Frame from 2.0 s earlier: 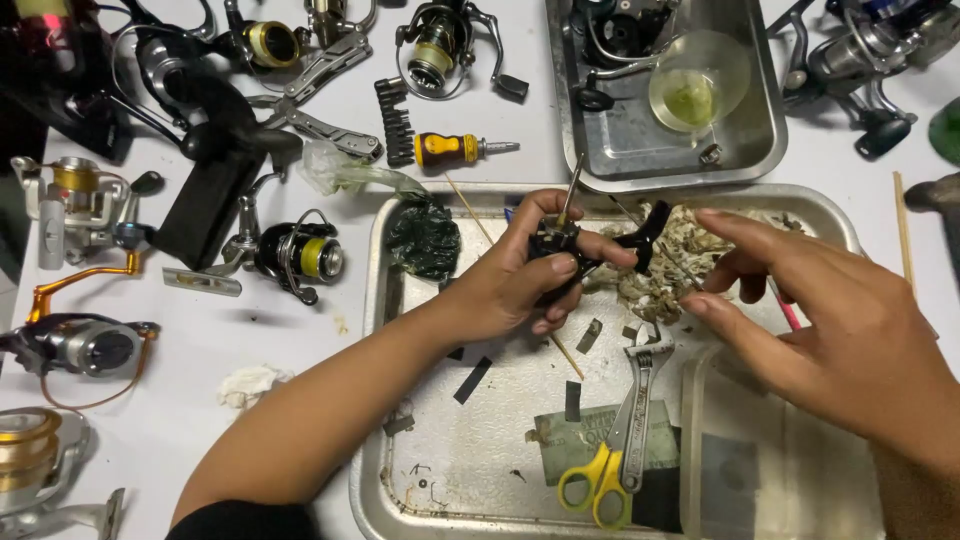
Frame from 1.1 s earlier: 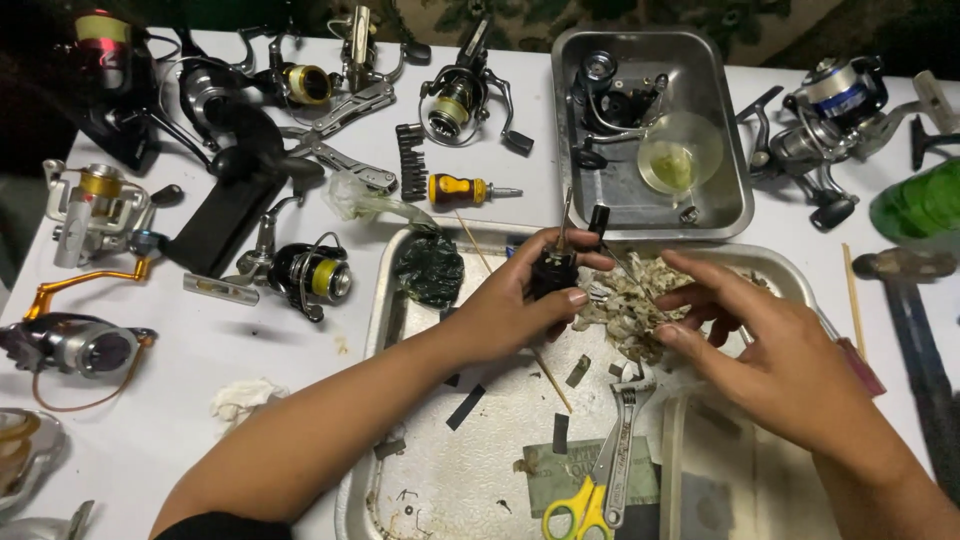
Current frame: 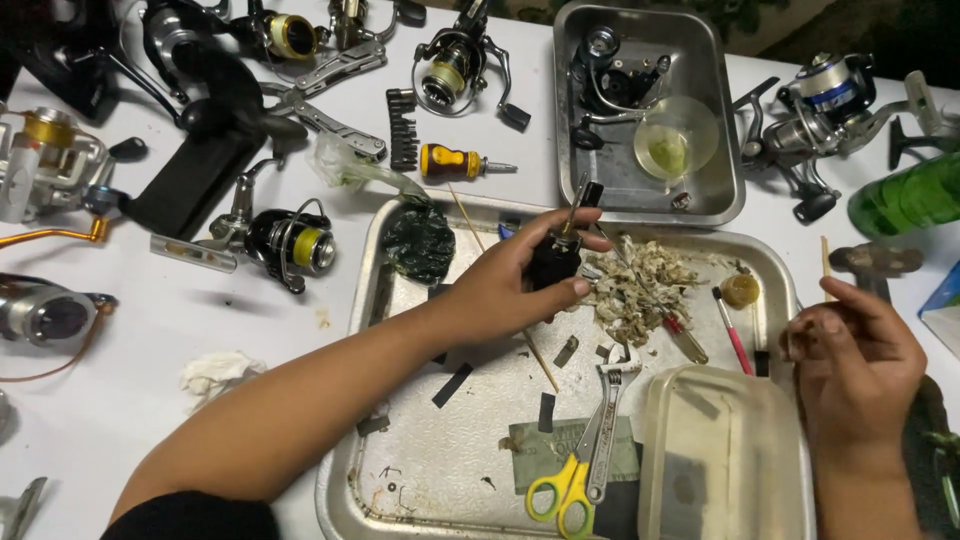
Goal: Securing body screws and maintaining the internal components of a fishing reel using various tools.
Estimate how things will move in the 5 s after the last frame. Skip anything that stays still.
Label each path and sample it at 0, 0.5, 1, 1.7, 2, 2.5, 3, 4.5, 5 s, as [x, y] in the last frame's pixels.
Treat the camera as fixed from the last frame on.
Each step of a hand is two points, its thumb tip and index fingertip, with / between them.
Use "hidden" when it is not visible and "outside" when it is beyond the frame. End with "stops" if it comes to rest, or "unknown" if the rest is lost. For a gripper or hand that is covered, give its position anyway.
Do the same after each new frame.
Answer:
black fishing reel body: [555, 260] [558, 270] [569, 281] [571, 288] [573, 290] [572, 292] [569, 281] stops
left hand: [586, 286]/[600, 213] [589, 295]/[607, 219] [589, 311]/[607, 249] [594, 320]/[620, 265] [591, 323]/[622, 268] [593, 323]/[618, 275] [591, 312]/[619, 268] stops

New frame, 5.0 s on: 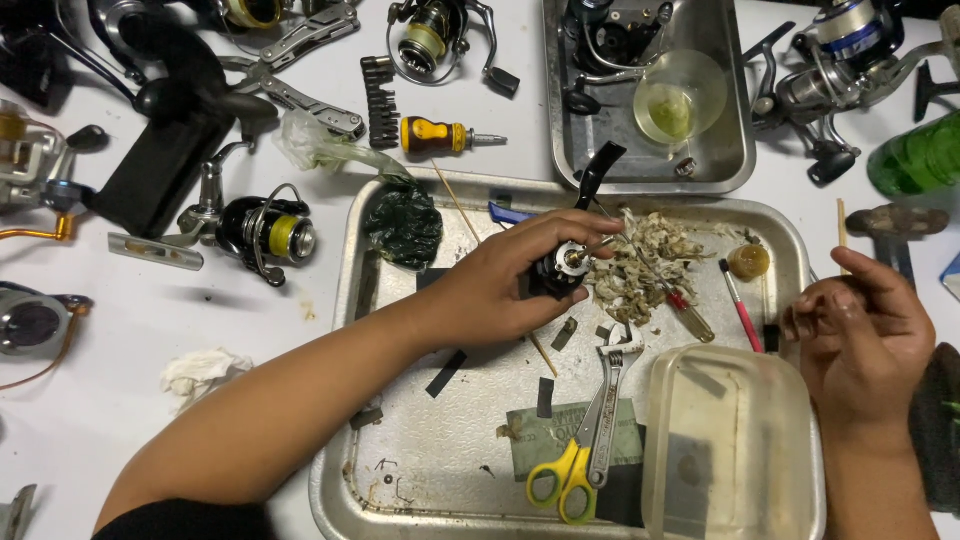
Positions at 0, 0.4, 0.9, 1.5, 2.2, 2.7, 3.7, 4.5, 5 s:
black fishing reel body: [562, 266] [563, 266] [563, 266] [563, 267] [561, 268] [559, 268] [571, 289] [556, 291] [553, 293]
left hand: [584, 297]/[614, 251] [585, 298]/[614, 253] [585, 297]/[614, 253] [586, 298]/[614, 252] [586, 298]/[613, 251] [589, 303]/[606, 259] [581, 315]/[607, 263] [582, 315]/[595, 284] [582, 319]/[593, 287]
right hand: [831, 292]/[840, 257] [833, 291]/[839, 257] [833, 293]/[840, 257] [832, 290]/[838, 258] [832, 290]/[838, 258] [803, 309]/[832, 256] [607, 288]/[618, 283] [597, 292]/[604, 287] [596, 292]/[599, 298]

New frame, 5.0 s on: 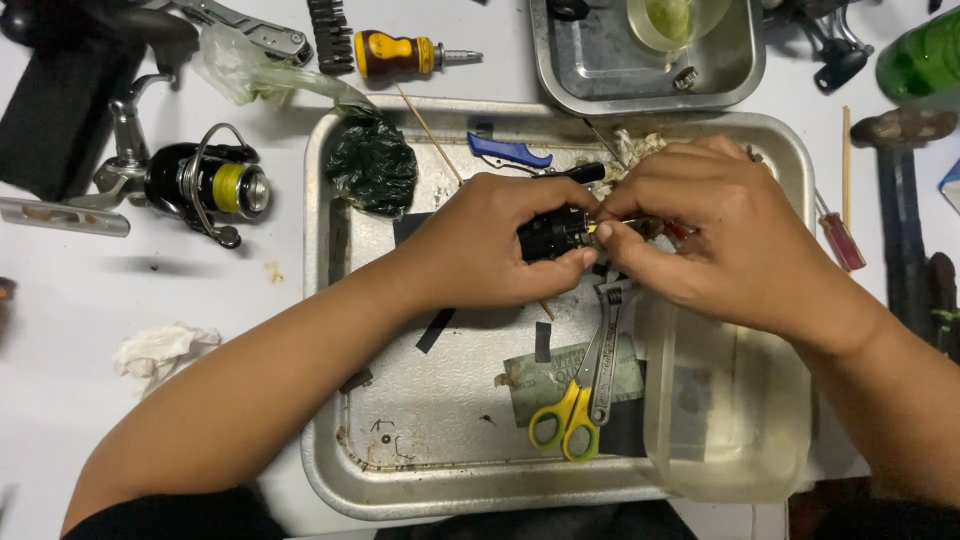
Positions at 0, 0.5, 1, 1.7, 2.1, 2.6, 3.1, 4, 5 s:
left hand: [586, 261]/[596, 224] [595, 270]/[609, 198] [582, 272]/[618, 181] [576, 276]/[622, 162] [582, 273]/[622, 156] [576, 273]/[623, 154] [576, 275]/[622, 155] [579, 271]/[621, 149] [582, 289]/[632, 167]
right hand: [602, 229]/[604, 236] [622, 204]/[615, 216] [611, 224]/[608, 213] [612, 236]/[611, 234] [614, 236]/[612, 213] [596, 232]/[603, 225] [604, 242]/[614, 227] [594, 226]/[605, 228] [620, 244]/[624, 228]

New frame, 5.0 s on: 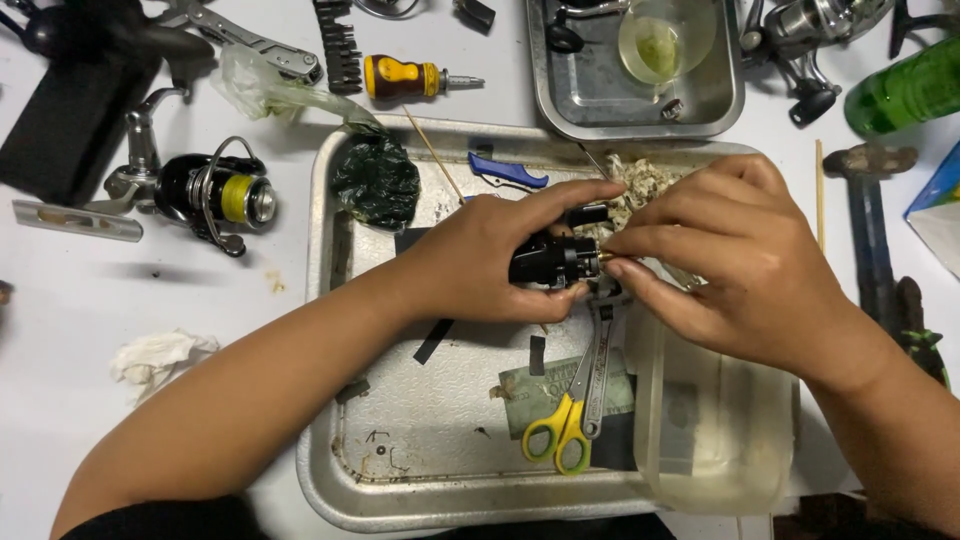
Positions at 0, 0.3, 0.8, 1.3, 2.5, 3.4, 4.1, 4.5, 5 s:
black fishing reel body: [549, 261] [548, 264] [549, 265] [550, 276] [553, 261] [496, 156] [504, 184] [509, 206] [510, 209]
long red-handled screwdriver: [648, 234] [648, 234] [648, 234] [648, 234] hidden [650, 226] [717, 206] [766, 191] [758, 191]
left hand: [572, 304]/[619, 191] [570, 309]/[617, 198] [569, 312]/[617, 199] [577, 315]/[624, 201] [575, 307]/[616, 184] [537, 178]/[547, 115] [557, 210]/[568, 124] [563, 231]/[575, 183] [568, 236]/[574, 193]
right hand: [608, 262]/[612, 247] [603, 273]/[607, 259] [601, 275]/[607, 253] [592, 279]/[598, 271] [610, 264]/[620, 259] [676, 254]/[665, 225] unknown

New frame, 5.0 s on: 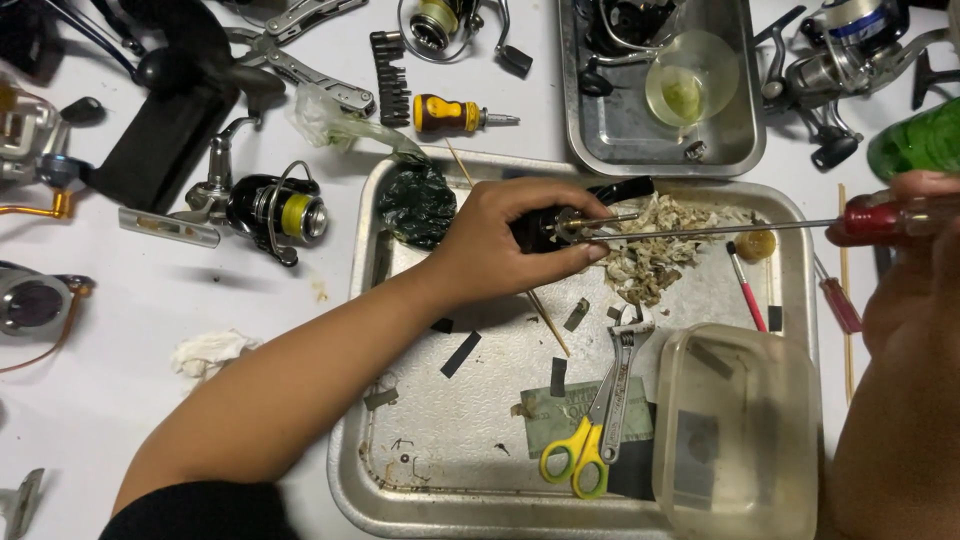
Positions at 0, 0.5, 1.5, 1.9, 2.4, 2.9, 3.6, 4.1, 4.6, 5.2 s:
black fishing reel body: [545, 229] [544, 229] [560, 251] [557, 251] [555, 253] [557, 271] [542, 305] stops
long red-handled screwdriver: [780, 226] [781, 257] [758, 275] [758, 277] [751, 289] [733, 306] [704, 327] [686, 322] [714, 315] [689, 321]
left hand: [597, 256]/[604, 218] [595, 256]/[603, 216] [588, 270]/[596, 244] [587, 269]/[592, 242] [586, 270]/[590, 244] [584, 285]/[591, 258] [557, 313]/[560, 291] [553, 315]/[557, 290] [556, 318]/[556, 287] [562, 320]/[563, 292]
right hand: [956, 224]/[927, 187] [933, 229]/[889, 227] [804, 290]/[797, 263] [808, 284]/[801, 265] [795, 300]/[801, 287] [778, 310]/[755, 300] [726, 337]/[719, 321] [697, 311]/[724, 334] [718, 326]/[725, 312] [704, 336]/[695, 320]

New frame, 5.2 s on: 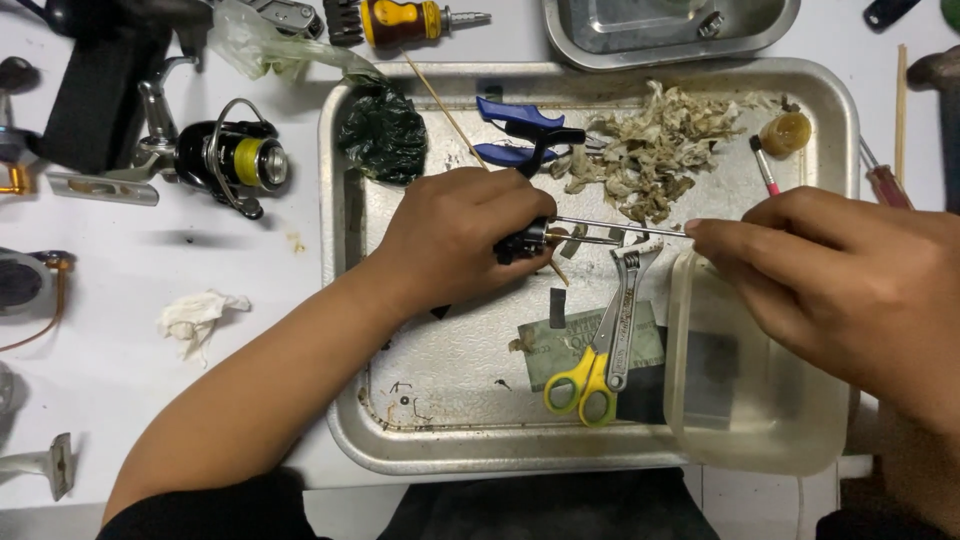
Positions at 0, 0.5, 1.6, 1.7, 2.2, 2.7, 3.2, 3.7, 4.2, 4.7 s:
long red-handled screwdriver: [693, 235] [701, 247] [718, 235] [717, 235] [725, 264] [726, 244] [723, 245] [724, 246] [726, 245] [719, 256]
right hand: [709, 250]/[698, 233] [736, 245]/[673, 239] [763, 257]/[728, 222] [759, 259]/[727, 222] [758, 276]/[723, 257] [754, 269]/[754, 249] [765, 269]/[768, 239] [762, 276]/[765, 235] [761, 272]/[770, 233] [750, 284]/[758, 229]

